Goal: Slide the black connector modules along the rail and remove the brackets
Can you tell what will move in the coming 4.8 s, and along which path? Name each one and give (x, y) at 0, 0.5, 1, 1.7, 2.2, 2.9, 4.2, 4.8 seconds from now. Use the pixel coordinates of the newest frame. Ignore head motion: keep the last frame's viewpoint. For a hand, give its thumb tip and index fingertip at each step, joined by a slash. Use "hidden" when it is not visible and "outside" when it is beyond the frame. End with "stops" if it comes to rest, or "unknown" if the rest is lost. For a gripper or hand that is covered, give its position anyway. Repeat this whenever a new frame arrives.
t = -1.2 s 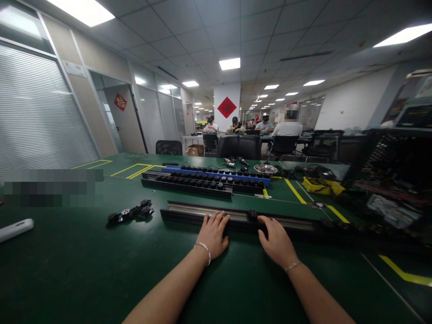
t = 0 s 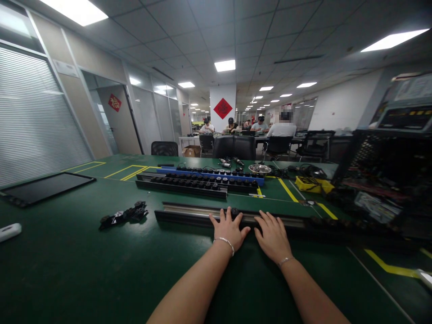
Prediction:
black connector module: (235, 213) (222, 212) (217, 211) (211, 210) (201, 209) (188, 208) (165, 206) (155, 205)
left hand: (251, 227)/(242, 214) (235, 223)/(230, 212) (227, 222)/(223, 212) (221, 220)/(218, 212) (210, 218)/(209, 211) (195, 217)/(195, 210) (170, 214)/(171, 208) (161, 212)/(163, 207)

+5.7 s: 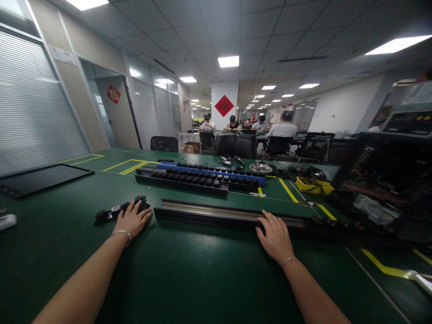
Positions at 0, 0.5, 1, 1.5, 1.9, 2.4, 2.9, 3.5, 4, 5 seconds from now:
black connector module: hidden hidden (308, 223) (303, 221) (298, 220) (291, 219) (282, 219) (272, 218) (267, 217) (258, 217)
left hand: (149, 214)/(150, 210) (190, 208)/(190, 201) (218, 216)/(216, 208) (217, 217)/(217, 210) stops
right hand: (259, 227)/(257, 220) (259, 227)/(257, 220) (303, 222)/(320, 215) (298, 222)/(306, 215) (295, 221)/(302, 214) (290, 221)/(294, 212) (283, 222)/(284, 212) (276, 222)/(276, 212) (272, 224)/(270, 212) (266, 226)/(262, 213)

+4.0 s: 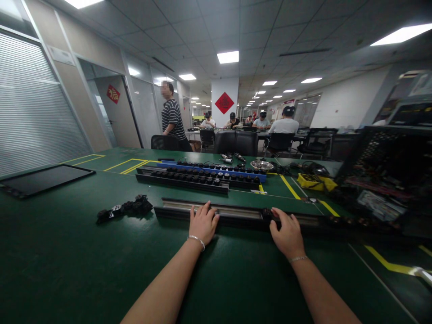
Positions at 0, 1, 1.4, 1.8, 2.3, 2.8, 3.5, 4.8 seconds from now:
black connector module: (268, 214) (259, 214) (256, 213) (251, 213) (246, 211) (238, 211) (236, 209) (222, 208)
left hand: (217, 215)/(217, 210) (218, 216)/(217, 210) (218, 216)/(217, 210) (218, 216)/(218, 210) (230, 227)/(231, 213) (240, 234)/(245, 215) (241, 230)/(243, 212) (228, 224)/(229, 210)
right hand: (274, 221)/(272, 210) (268, 223)/(263, 210) (265, 223)/(261, 210) (261, 226)/(254, 211) (255, 228)/(247, 212) (252, 230)/(241, 211) (258, 230)/(252, 211) (259, 229)/(254, 212)

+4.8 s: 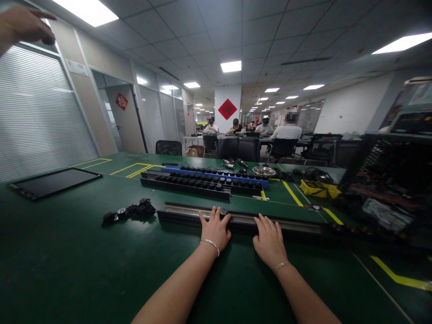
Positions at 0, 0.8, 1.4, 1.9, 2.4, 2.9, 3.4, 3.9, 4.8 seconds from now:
black connector module: (223, 213) (212, 211) (203, 211) (195, 210) (187, 208) (181, 208) (174, 207) (169, 206) (159, 205)
left hand: (230, 230)/(230, 216) (218, 227)/(220, 214) (208, 225)/(210, 213) (200, 224)/(202, 212) (192, 222)/(193, 210) (185, 221)/(187, 210) (178, 219)/(180, 209) (173, 218)/(175, 208) (162, 217)/(165, 206)

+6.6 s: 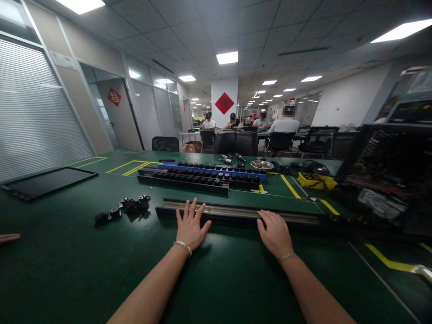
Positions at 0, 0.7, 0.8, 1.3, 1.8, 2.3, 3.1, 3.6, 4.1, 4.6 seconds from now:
black connector module: hidden (321, 220) (321, 219) (317, 219) (312, 218) (304, 217) (287, 215) (276, 214) (266, 214) (259, 213)
left hand: (208, 222)/(204, 205) (207, 233)/(202, 210) (205, 229)/(202, 210) (202, 225)/(201, 210) stops
right hand: (260, 220)/(258, 212) (314, 220)/(327, 214) (315, 220)/(327, 214) (312, 220)/(320, 213) (307, 220)/(316, 211) (301, 219)/(308, 212) (286, 219)/(290, 210) (276, 219)/(278, 208) (268, 222)/(268, 209) (263, 224)/(261, 209)

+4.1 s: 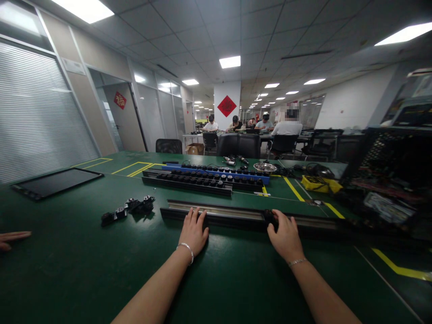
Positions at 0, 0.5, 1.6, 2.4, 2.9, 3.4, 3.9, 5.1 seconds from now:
black connector module: (269, 216) (262, 215) (243, 214) (238, 211) (230, 210) (221, 209) (210, 208) (194, 206)
left hand: (205, 228)/(205, 211) (204, 228)/(205, 212) (247, 239)/(250, 218) (246, 231)/(245, 213) (237, 228)/(236, 211) (227, 226)/(226, 211) (219, 221)/(216, 209) (201, 217)/(200, 207)
right hand: (272, 224)/(272, 211) (266, 226)/(264, 211) (257, 234)/(247, 213) (260, 231)/(254, 213) stops

